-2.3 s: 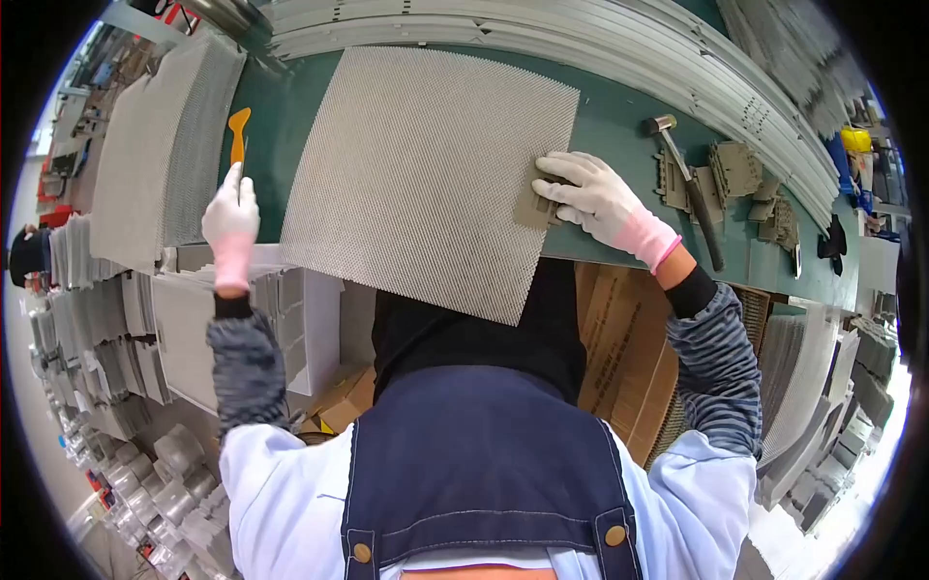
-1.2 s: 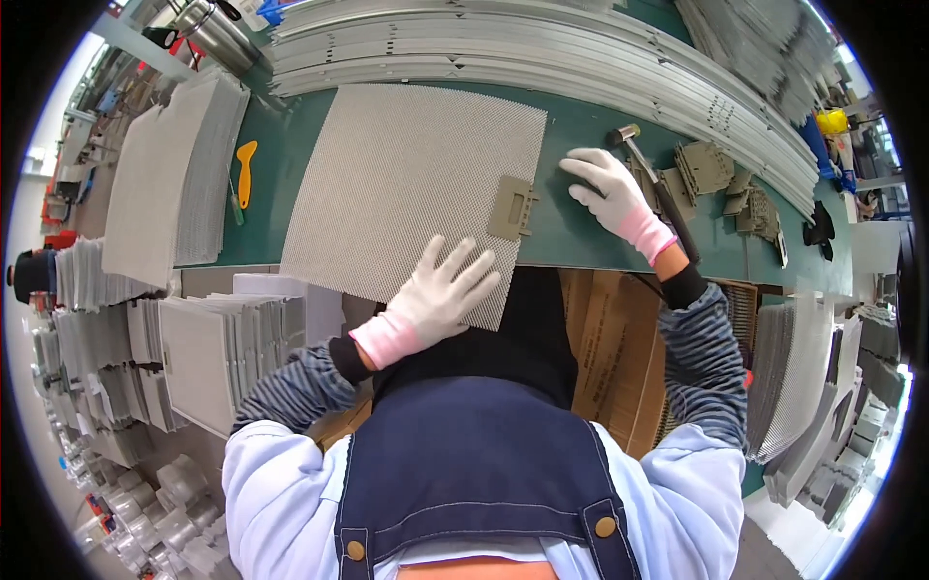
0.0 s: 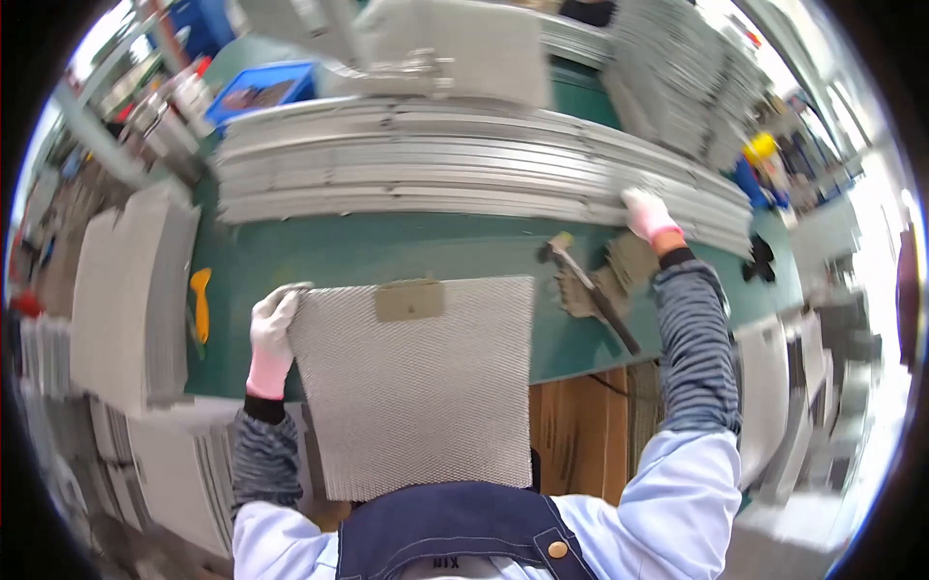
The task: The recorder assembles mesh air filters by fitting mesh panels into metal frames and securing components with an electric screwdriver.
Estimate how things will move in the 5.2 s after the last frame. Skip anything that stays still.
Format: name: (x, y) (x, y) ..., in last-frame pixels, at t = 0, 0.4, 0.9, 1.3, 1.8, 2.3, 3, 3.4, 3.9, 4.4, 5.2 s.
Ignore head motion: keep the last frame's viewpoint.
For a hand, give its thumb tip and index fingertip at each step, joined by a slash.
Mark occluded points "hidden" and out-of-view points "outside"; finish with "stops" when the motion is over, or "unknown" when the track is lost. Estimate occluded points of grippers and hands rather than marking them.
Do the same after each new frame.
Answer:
metal mesh panel with tan latch: (417, 384) (391, 391) (401, 442) (387, 468) (377, 492) (359, 511) (409, 526) (410, 497) (397, 453) (399, 437) (431, 400)
aluminium frame strip: (464, 177) (460, 170) (439, 205) (395, 440) (175, 389) (212, 413) (343, 458) (375, 420) (290, 383) (350, 292) (424, 287)
left hand: (284, 298)/(298, 289) (294, 305)/(303, 279) (299, 347)/(293, 279) (263, 399)/(269, 335) (269, 422)/(269, 367) (266, 440)/(253, 377) (202, 470)/(190, 431) (180, 423)/(184, 397) (225, 452)/(188, 435) (333, 452)/(333, 437) (315, 421)/(335, 409)
right hand: (619, 194)/(611, 188) (678, 199)/(670, 190) (807, 284)/(792, 253) (744, 398)/(726, 389) (339, 391)/(332, 352) (367, 422)/(353, 380) (570, 454)/(528, 415) (610, 406)/(562, 362) (462, 375)/(431, 311) (487, 315)/(464, 269) (546, 326)/(549, 327)

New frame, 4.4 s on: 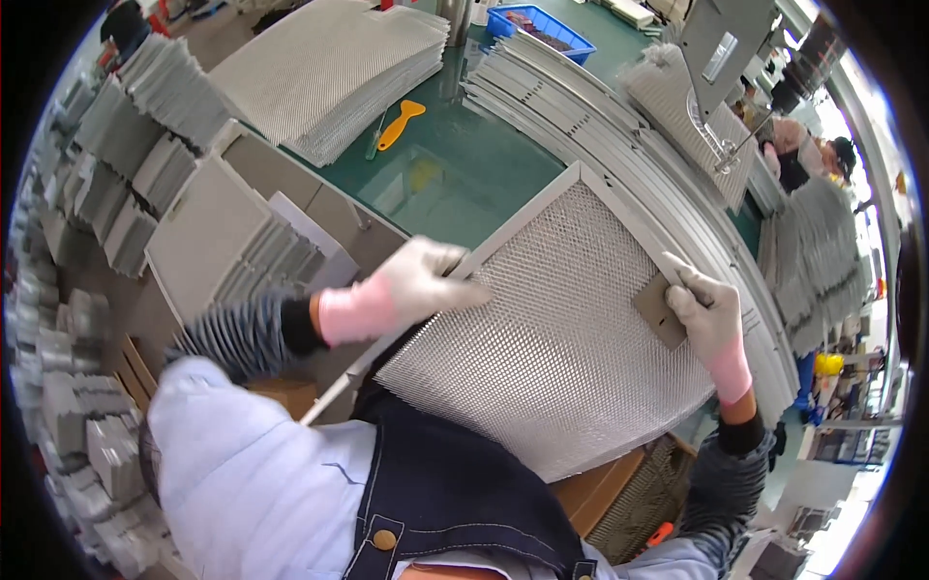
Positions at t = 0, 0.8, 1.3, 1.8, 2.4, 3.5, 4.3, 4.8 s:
metal mesh panel with tan latch: (544, 331) (526, 343) (521, 339) (511, 105) (546, 282) (562, 330) (535, 328) (575, 287)
aluminium frame strip: (617, 207) (602, 258) (583, 256) (717, 185) (593, 183) (638, 281) (626, 282) (523, 183)
left hand: (483, 300)/(483, 292) (433, 281)/(448, 289) (391, 343)/(398, 329) (225, 117)/(252, 96) (424, 279)/(460, 256) (621, 288)/(604, 272) (596, 284)/(590, 247) (493, 371)/(525, 372)
right hand: (673, 291)/(669, 259) (655, 349)/(645, 357) (562, 440)/(546, 429) (551, 303)/(548, 278) (688, 316)/(664, 301) (650, 307)/(647, 314) (641, 327)/(645, 297) (697, 305)/(699, 292)

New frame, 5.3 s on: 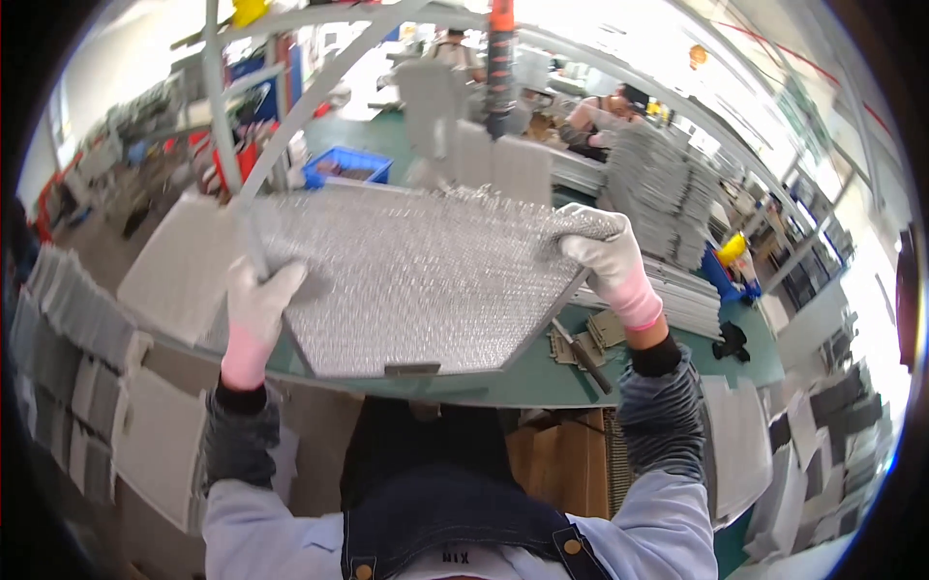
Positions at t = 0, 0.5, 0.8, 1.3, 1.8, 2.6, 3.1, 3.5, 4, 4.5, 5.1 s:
metal mesh panel with tan latch: (414, 283) (427, 293) (408, 373) (403, 386) (435, 371) (436, 375) (467, 376) (449, 384) (444, 381) (414, 238) (396, 208)
aluminium frame strip: (406, 378) (427, 366) (301, 399) (427, 295) (500, 289) (487, 300) (525, 314) (499, 320) (473, 302) (423, 152) (387, 163)
small mallet with black handle: (578, 351) (578, 351) (578, 351) (578, 351) (578, 351) (578, 351) (578, 351) (578, 351) (578, 351) (578, 351) (578, 329)
left hand: (301, 270)/(299, 253) (292, 289)/(295, 282) (323, 348)/(323, 322) (333, 327)/(366, 295) (426, 299)/(460, 272) (442, 316)/(437, 311) (493, 322)/(485, 320) (466, 355)/(454, 324) (328, 400)/(319, 389) (261, 244)/(256, 229) (494, 240)/(490, 190)
right hand: (563, 249)/(552, 233) (536, 271)/(526, 253) (539, 299)/(530, 306) (586, 288)/(560, 252) (590, 288)/(569, 296) (521, 322)/(543, 284) (574, 329)/(596, 301) (521, 341)/(537, 310) (578, 326)/(566, 318) (591, 211)/(573, 214) (551, 290)/(560, 288)

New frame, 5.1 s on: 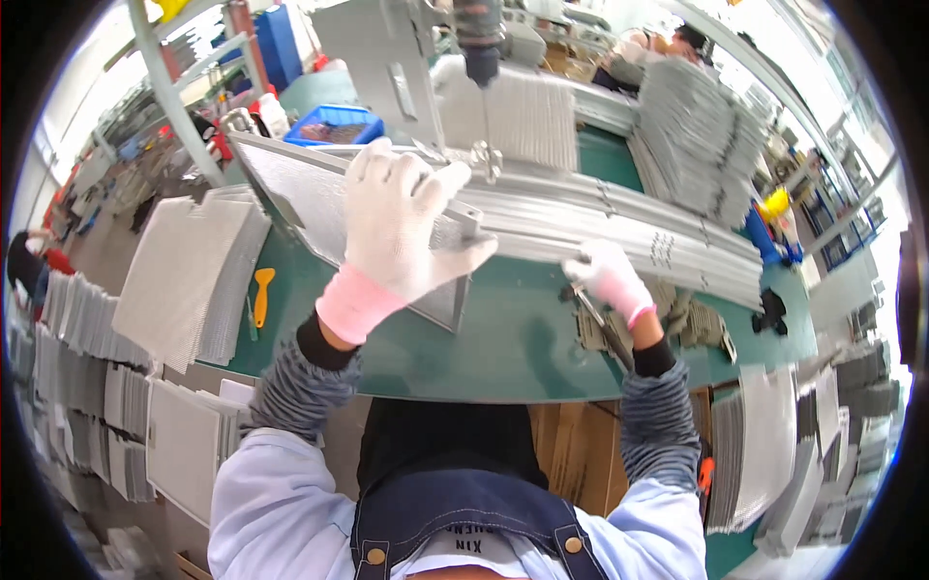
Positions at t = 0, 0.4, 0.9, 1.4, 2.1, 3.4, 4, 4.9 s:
metal mesh panel with tan latch: (341, 217) (338, 217) (346, 215) (340, 213) (329, 223) (331, 209) (333, 207) (335, 197)
aluminium frame strip: (319, 159) (316, 156) (328, 151) (322, 147) (306, 161) (318, 145) (319, 138) (339, 130)
small mallet with black handle: (598, 319) (584, 290) (567, 179) (583, 115) (565, 339) stops
orange and black electric screwdriver with screw feeder: (479, 32) (479, 32) (479, 32) (479, 32) (479, 32) outside outside outside
left hand: (482, 238)/(467, 172) (475, 214)/(458, 187) (485, 207)/(458, 188) (491, 209)/(463, 189) (481, 225)/(453, 197) (494, 218)/(485, 195) (498, 237)/(485, 200) (507, 241)/(476, 223)
right hand: (567, 267)/(578, 262) (577, 278)/(576, 267) (539, 152)/(528, 140) (563, 123)/(540, 101) (573, 129)/(575, 120) unknown

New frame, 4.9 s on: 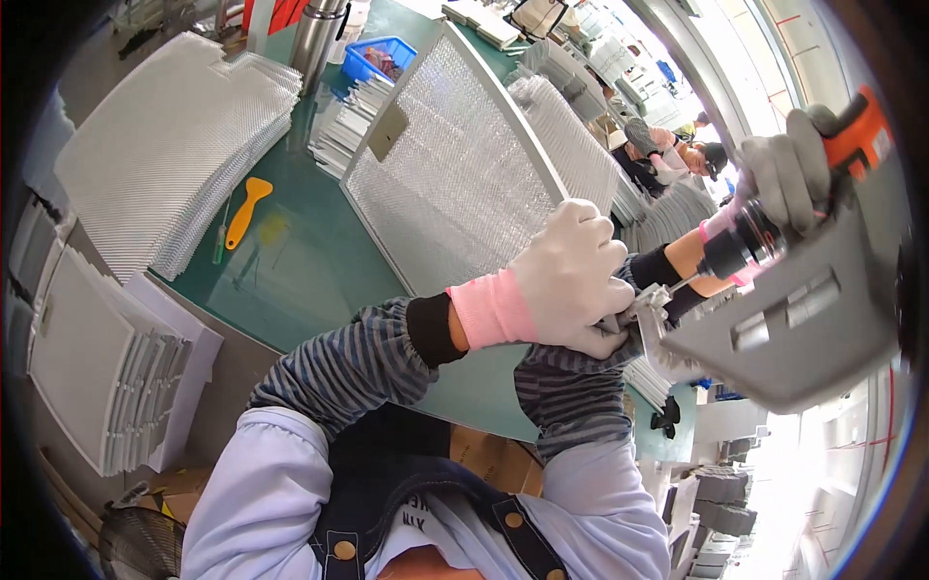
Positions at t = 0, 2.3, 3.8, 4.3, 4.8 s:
metal mesh panel with tan latch: (457, 174) (438, 411) (400, 423) (399, 420) (421, 326)
aluminium frame strip: (515, 116) (458, 370) (339, 346) (404, 399) (559, 344)
orange and black electric screwdriver with screw feeder: (791, 196) (685, 267) (571, 242) hidden hidden
left hand: (613, 331)/(601, 305) (441, 376)/(445, 345) (463, 389)/(476, 352) (332, 382)/(356, 361) (205, 254)/(201, 175)
right hand: (761, 116)/(732, 93) (770, 268)/(755, 231) (573, 224)/(568, 203) unknown

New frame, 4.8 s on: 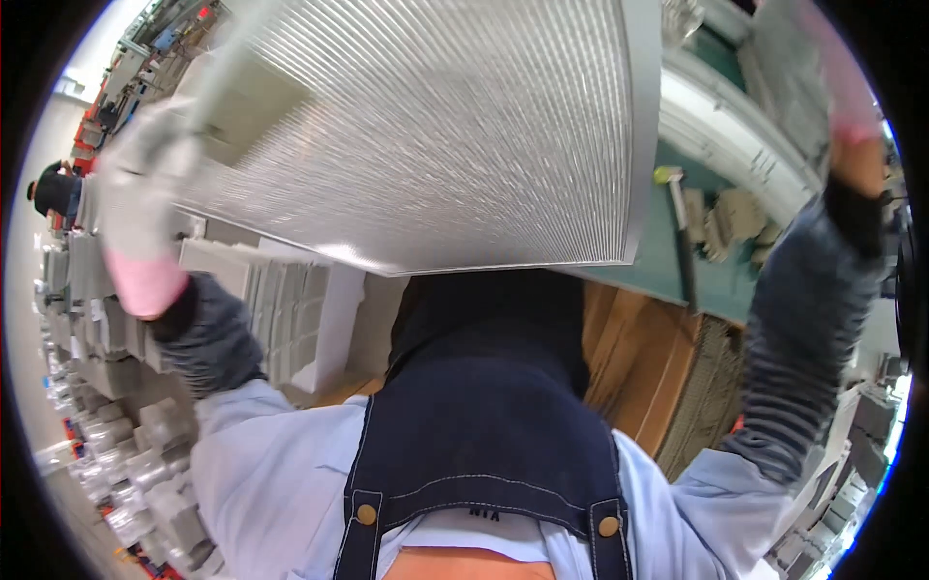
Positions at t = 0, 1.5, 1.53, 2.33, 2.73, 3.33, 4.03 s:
metal mesh panel with tan latch: (450, 138) (484, 227) (482, 227) (511, 223) (595, 102) (173, 214) (211, 290)
aluminium frame strip: (643, 130) (401, 307) (399, 307) (495, 309) (526, 202) (232, 256) (170, 269)
small mallet with black handle: (681, 232) (516, 119) (520, 117) (692, 204) stops
left hand: (194, 138)/(189, 104) (425, 131)/(434, 103) (426, 133)/(436, 106) (409, 149)/(428, 127) (438, 143)/(445, 128) (130, 318)/(127, 310) (168, 291)/(159, 291)
right hand: outside (475, 124)/(472, 120) (479, 126)/(476, 121) (687, 275)/(684, 253) (666, 226)/(663, 212) (661, 163)/(661, 157) (669, 150)/(666, 143)

